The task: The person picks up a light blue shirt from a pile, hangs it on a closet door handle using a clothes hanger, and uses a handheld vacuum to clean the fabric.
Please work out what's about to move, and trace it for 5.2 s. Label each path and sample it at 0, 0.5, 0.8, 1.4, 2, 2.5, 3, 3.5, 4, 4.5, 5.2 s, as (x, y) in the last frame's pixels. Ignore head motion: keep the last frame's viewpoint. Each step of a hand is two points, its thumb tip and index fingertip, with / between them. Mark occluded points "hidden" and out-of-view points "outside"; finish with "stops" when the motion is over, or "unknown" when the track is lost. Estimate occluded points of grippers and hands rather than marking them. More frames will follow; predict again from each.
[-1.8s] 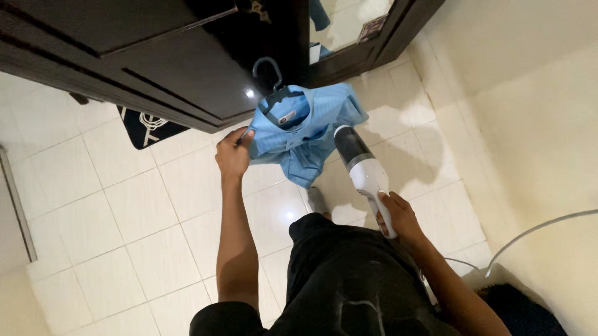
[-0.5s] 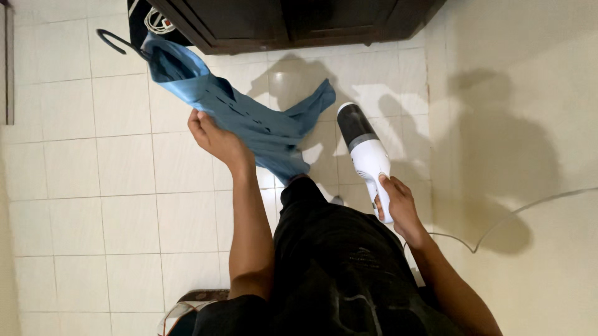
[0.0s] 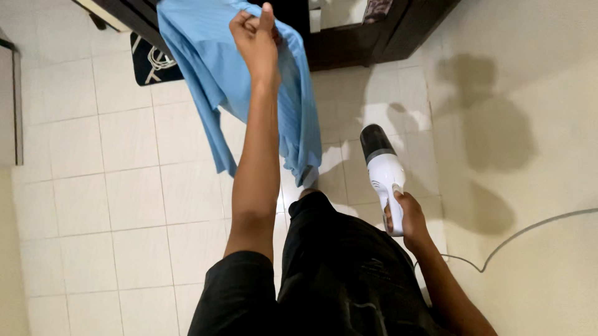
light blue long-sleeved shirt: (234, 70) (255, 36) (273, 41) (270, 53) (271, 54) (271, 54) (303, 43) (307, 39) (288, 41) (272, 69) (240, 86)
black clothes hanger: (194, 17) outside outside outside outside outside hidden hidden hidden hidden hidden
white handheld vacuum: (384, 170) (367, 133) (366, 130) (349, 108) (328, 38) (280, 34) (224, 45) (216, 54) (215, 100) (216, 141) (175, 187)
left hand: (265, 7)/(253, 10) outside outside (309, 1)/outside (221, 30)/(218, 25) (205, 13)/outside (216, 44)/(213, 37) (207, 107)/(205, 107) (196, 167)/(195, 162) (186, 217)/(182, 215) (116, 225)/(119, 221)
right hand: (399, 193)/(393, 203) (373, 161)/(371, 170) (368, 158)/(367, 165) (358, 138)/(354, 142) (342, 71)/(341, 78) (287, 68)/(290, 75) (228, 78)/(234, 82) (222, 89)/(228, 92) (233, 121)/(237, 134) (235, 158)/(239, 169) (193, 204)/(199, 213)

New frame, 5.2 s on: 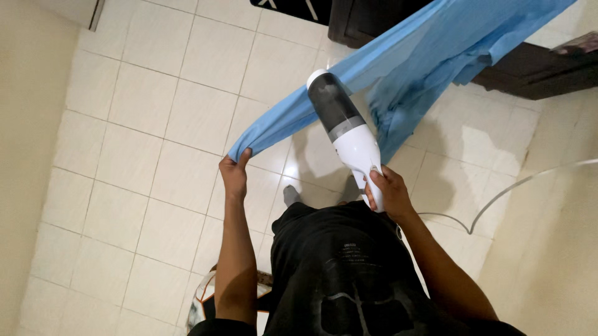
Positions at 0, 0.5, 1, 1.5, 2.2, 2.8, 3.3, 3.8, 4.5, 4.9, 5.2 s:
light blue long-sleeved shirt: (420, 61) (382, 64) (382, 75) (388, 68) (363, 63) (398, 63) (378, 67) (366, 77) (340, 65) (378, 44) (409, 41)
white handheld vacuum: (353, 143) (297, 165) (290, 172) (337, 136) (410, 93) (372, 120) (327, 147) (306, 163) (390, 103) (451, 67) (509, 40)
left hand: (248, 150)/(248, 147) (226, 124)/(231, 120) (227, 129)/(232, 126) (222, 137)/(228, 136) (208, 148)/(213, 146) (208, 139)/(212, 132) (211, 127)/(216, 118) (214, 122)/(218, 112) (201, 126)/(203, 118) (195, 117)/(197, 111) (191, 114)/(196, 105)
right hand: (372, 169)/(365, 178) (320, 193)/(315, 201) (315, 192)/(310, 207) (363, 156)/(349, 172) (426, 116)/(409, 130) (391, 142)/(378, 156) (353, 168)/(340, 184) (336, 185)/(321, 202) (413, 134)/(391, 148) (467, 102)/(444, 114) (521, 74)/(495, 87)

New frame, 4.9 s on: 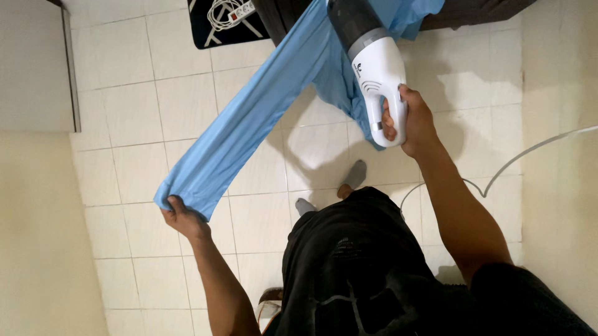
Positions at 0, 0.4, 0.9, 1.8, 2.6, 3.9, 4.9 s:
light blue long-sleeved shirt: (313, 51) (346, 32) (358, 23) outside outside (379, 17) (383, 109)
white handheld vacuum: (376, 61) (422, 12) outside (424, 33) (507, 58) (512, 56) (446, 179)
left hand: (169, 196)/(171, 188) (166, 194)/(169, 182) (165, 190)/(168, 182) (250, 58)/(234, 61) outside (392, 153)/(391, 146) (409, 200)/(404, 180)
right hand: (405, 87)/(388, 106) (448, 39)/(428, 60) outside/(464, 19) (437, 60)/(421, 72) (508, 90)/(486, 101) (536, 88)/(516, 108) (478, 208)/(459, 222)

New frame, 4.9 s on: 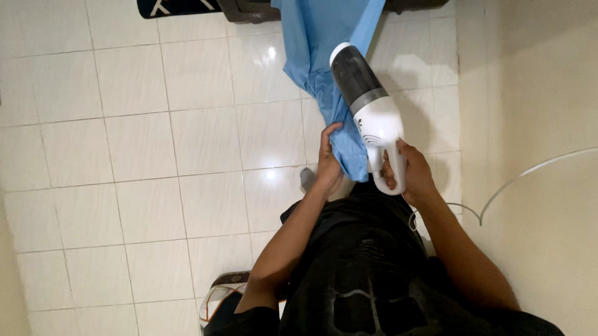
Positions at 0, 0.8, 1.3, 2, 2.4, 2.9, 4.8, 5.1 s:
light blue long-sleeved shirt: (318, 51) (356, 67) (364, 77) (364, 23) (355, 3) outside hidden (335, 69)
white handheld vacuum: (375, 115) (416, 158) (440, 182) (439, 117) (445, 53) outside (377, 109) (377, 94)
left hand: (347, 148)/(342, 127) (379, 162)/(359, 155) (379, 166)/(374, 162) (416, 165)/(404, 162) (415, 150)/(404, 153) (436, 98)/(425, 101) unknown
right hand: (404, 141)/(388, 157) (446, 180)/(431, 196) (469, 198)/(459, 214) (458, 135)/(447, 153) (462, 72)/(450, 92) outside/(470, 2) (390, 108)/(388, 121) (394, 95)/(393, 110)

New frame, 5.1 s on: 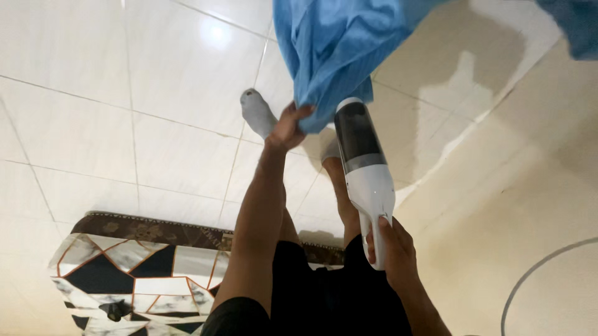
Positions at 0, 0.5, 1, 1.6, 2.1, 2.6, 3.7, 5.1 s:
light blue long-sleeved shirt: (341, 42) outside outside (420, 227) (320, 323) outside outside (275, 190)
white handheld vacuum: (368, 181) (415, 247) (440, 335) outside outside outside outside outside
left hand: (311, 107)/(314, 96) (305, 185)/(327, 170) (324, 241)/(321, 217) (242, 311)/(228, 295) outside outside outside outside
right hand: (385, 218)/(371, 231) (436, 287)/(417, 291) outside outside outside outside outside outside

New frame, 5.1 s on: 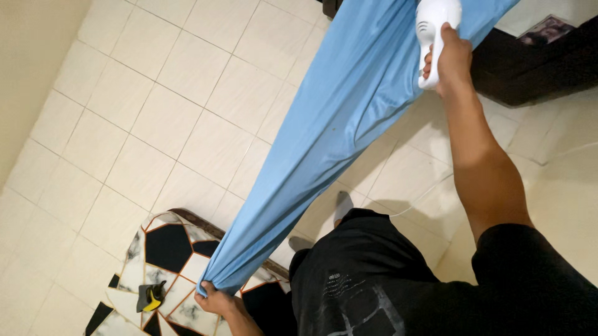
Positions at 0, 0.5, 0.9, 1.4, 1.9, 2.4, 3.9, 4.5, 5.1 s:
light blue long-sleeved shirt: (350, 98) (353, 104) (333, 123) (326, 126) (331, 137) (345, 132) (372, 113) (370, 96) (370, 96)
white handheld vacuum: (437, 19) (453, 27) (395, 71) (316, 178) (292, 226) (319, 221) (399, 201) (362, 218) (313, 236)
left hand: (203, 281)/(202, 282) (206, 285)/(202, 285) (213, 268)/(205, 267) (220, 250)/(215, 246) (253, 226)/(250, 222) (303, 228)/(298, 218) (323, 185)/(325, 186) (278, 191)/(279, 194) (275, 236)/(265, 191)
right hand: (449, 25)/(433, 47) outside/(459, 26) (407, 81)/(399, 101) (328, 189)/(326, 203) (304, 241)/(303, 256) (328, 237)/(319, 250) (424, 228)/(401, 240) (392, 240)/(367, 261) (343, 224)/(315, 209)

